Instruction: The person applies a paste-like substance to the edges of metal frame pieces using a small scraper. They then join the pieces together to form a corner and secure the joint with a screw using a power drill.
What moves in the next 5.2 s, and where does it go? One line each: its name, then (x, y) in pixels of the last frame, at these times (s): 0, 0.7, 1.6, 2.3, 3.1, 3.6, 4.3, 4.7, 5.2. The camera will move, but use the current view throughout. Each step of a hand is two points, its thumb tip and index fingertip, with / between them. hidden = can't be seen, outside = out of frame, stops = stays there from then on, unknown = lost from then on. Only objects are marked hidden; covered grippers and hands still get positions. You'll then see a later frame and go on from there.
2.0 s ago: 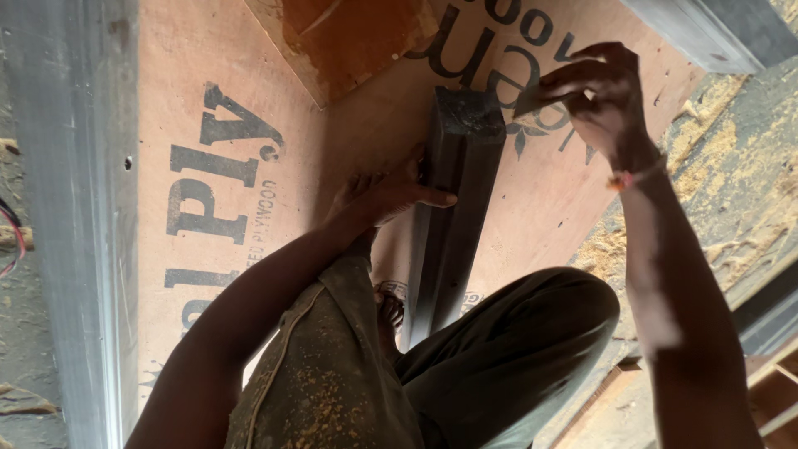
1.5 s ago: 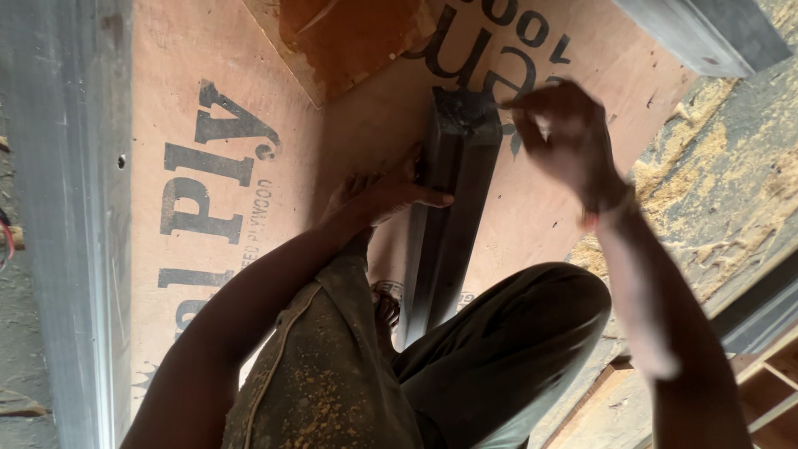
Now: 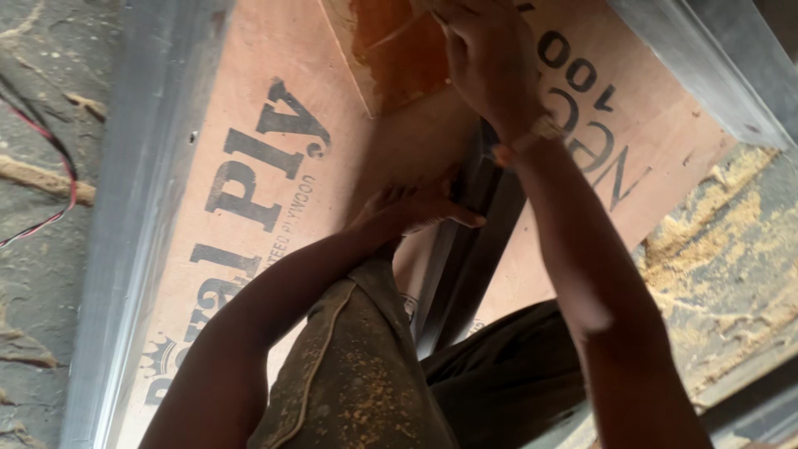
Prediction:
small flat scraper: hidden (517, 142) (534, 182) (489, 122) (487, 138) (487, 148) (523, 136) (509, 136) (521, 156)
dark grey metal frame piece: (468, 249) (466, 240) (465, 238) (459, 240) (459, 242) (460, 237) (466, 233) stops
right hand: (444, 20)/(435, 15) (534, 171)/(531, 159) (548, 191)/(545, 183) (506, 135)/(498, 134) (485, 105)/(497, 109) (500, 150)/(492, 141) (539, 159)/(547, 144) (520, 152)/(508, 144) (522, 152)/(523, 152)

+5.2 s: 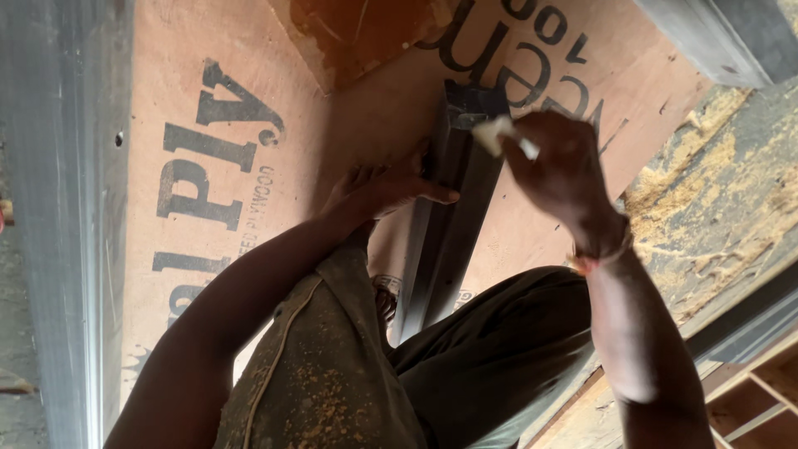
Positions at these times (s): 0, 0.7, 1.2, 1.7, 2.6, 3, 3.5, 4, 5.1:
small flat scraper: (495, 135) (469, 66) (526, 121) (592, 184) (686, 396) (726, 259) (704, 196) (460, 46) outside
dark grey metal frame piece: (446, 222) (446, 223) (442, 228) (455, 223) (533, 265) (578, 159) stops
left hand: (452, 202)/(433, 139) (452, 201)/(431, 138) (453, 201)/(436, 134) (460, 198)/(441, 135) (566, 213)/(550, 190) (552, 136)/(517, 134) (220, 6)/(188, 17) (270, 43)/(260, 47) outside
right hand: (496, 131)/(498, 130) (486, 65)/(490, 79) (465, 96)/(464, 100) (616, 191)/(608, 192) (699, 423)/(697, 415) (685, 273)/(736, 281) (705, 184)/(712, 175) (486, 102)/(482, 66) outside

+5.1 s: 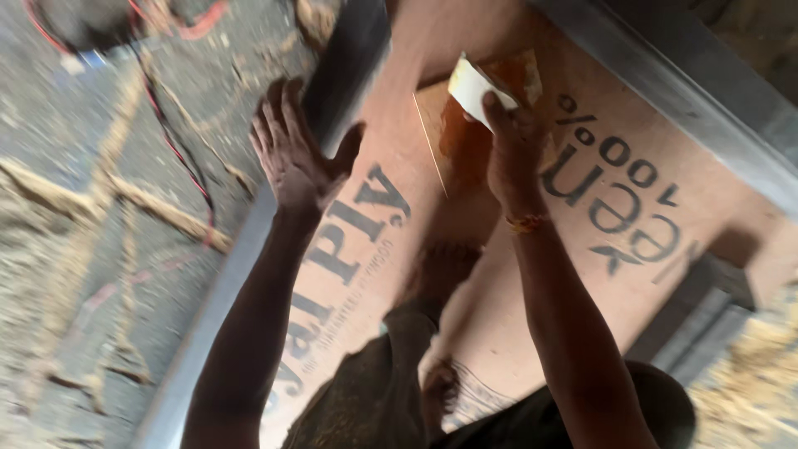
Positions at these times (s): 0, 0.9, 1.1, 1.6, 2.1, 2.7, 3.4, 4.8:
small flat scraper: (478, 90) (460, 136) (456, 145) (463, 87) (402, 32) outside outside hidden
long grey metal frame piece: (243, 264) (246, 259) (245, 264) (242, 242) (248, 223) (271, 162) (264, 170) (267, 175)
left hand: (357, 131)/(292, 91) (356, 124)/(293, 91) (361, 122)/(298, 86) (356, 124)/(293, 91) (353, 109)/(291, 78) (356, 102)/(298, 68) stops
right hand: (489, 101)/(478, 89) (473, 154)/(472, 134) (458, 147)/(456, 129) (468, 94)/(458, 88) (411, 23)/(407, 8) outside outside outside

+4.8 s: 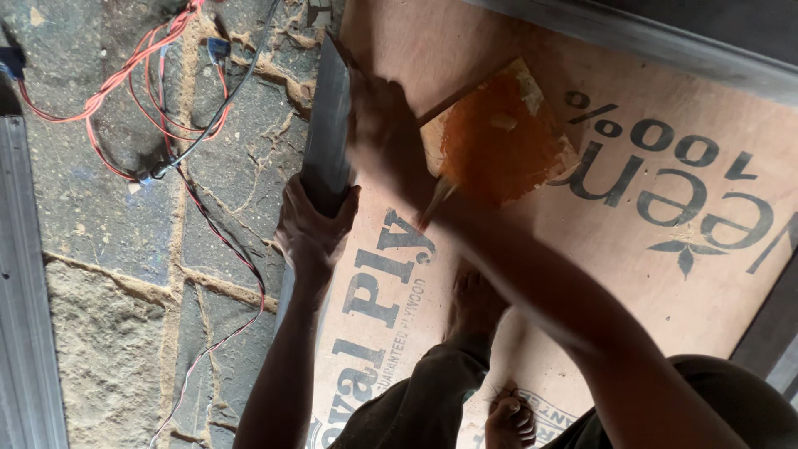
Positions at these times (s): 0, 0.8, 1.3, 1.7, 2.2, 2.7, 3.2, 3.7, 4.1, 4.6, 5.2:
small flat scraper: hidden (562, 155) (502, 178) (504, 179) (457, 175) (378, 119) (182, 8) outside hidden hidden hidden
square board with orange paste: (499, 140) (499, 140) (499, 140) (471, 141) (415, 124) (326, 83) (137, 14) outside (96, 1) stops
long grey metal frame piece: (297, 262) (294, 279) (294, 279) (294, 279) (294, 279) (294, 279) (294, 279) (294, 279) (294, 279) (301, 246) (298, 241)
left hand: (358, 189)/(300, 172) (420, 225)/(397, 202) (463, 220)/(424, 194) (441, 194)/(444, 185) (384, 201)/(387, 190) (312, 176)/(316, 157) (154, 84)/(159, 76) (96, 16)/(94, 13) (118, 20)/outside (322, 271)/(282, 247) (329, 209)/(285, 175)
right hand: (355, 96)/(354, 80) (573, 165)/(575, 145) (515, 208)/(536, 137) (527, 183)/(546, 132) (558, 169)/(567, 144) (535, 215)/(539, 148) (530, 210)/(543, 118) (534, 189)/(536, 108) (533, 191)/(533, 115) (530, 226)/(544, 132) (524, 235)/(541, 147)

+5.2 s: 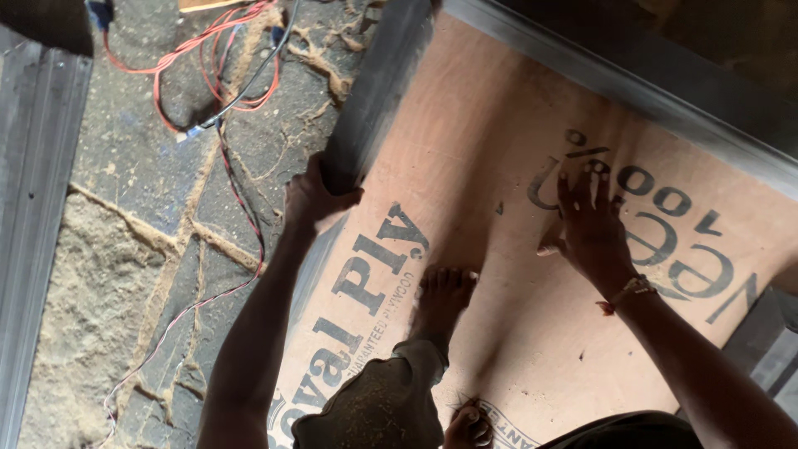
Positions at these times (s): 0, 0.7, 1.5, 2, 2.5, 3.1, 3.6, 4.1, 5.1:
long grey metal frame piece: (327, 218) (336, 203) (367, 134) (367, 136) (368, 138) (373, 147) (375, 147) (376, 149) (389, 120)
long grey metal frame piece: (636, 75) (636, 75) (610, 35) (619, 34) (617, 45) (635, 55) (639, 66) (644, 87) (699, 108)
left hand: (361, 195)/(326, 158) (371, 76)/(340, 60) outside outside outside outside outside outside outside
right hand: (536, 252)/(564, 172) (601, 110)/(675, 32) (613, 68)/outside (613, 67)/outside (624, 70)/(656, 12) (635, 88)/(668, 51) (639, 92)/(669, 63) (648, 98)/(682, 64) (611, 94)/(637, 43)

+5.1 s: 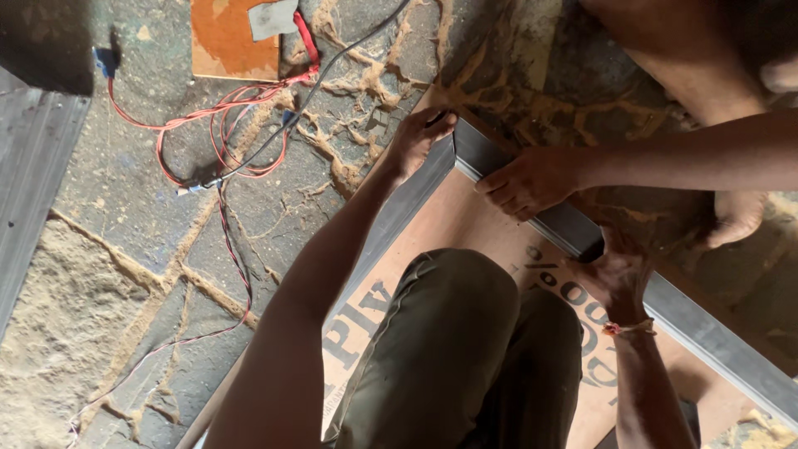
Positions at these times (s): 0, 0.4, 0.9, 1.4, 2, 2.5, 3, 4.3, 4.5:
long grey metal frame piece: (389, 224) (382, 229) (387, 225) (389, 224) (386, 227) (387, 229) (392, 227) (372, 271) (372, 271)
long grey metal frame piece: (630, 277) (631, 276) (629, 275) (628, 274) (623, 271) (622, 275) (625, 278) (639, 290) (639, 290)
left hand: (454, 116)/(453, 113) (455, 118)/(455, 115) (452, 121)/(454, 115) (457, 115)/(456, 117) (452, 117)/(453, 117) (454, 120)/(453, 124) (455, 121)/(455, 126) (403, 174)/(398, 158) (339, 261)/(332, 244)
right hand: (569, 254)/(594, 226) (571, 256)/(596, 224) (576, 255)/(595, 222) (578, 255)/(592, 229) (580, 258)/(592, 231) (576, 260)/(591, 234) (578, 262)/(592, 232) (570, 272)/(613, 243) (570, 309)/(594, 299)

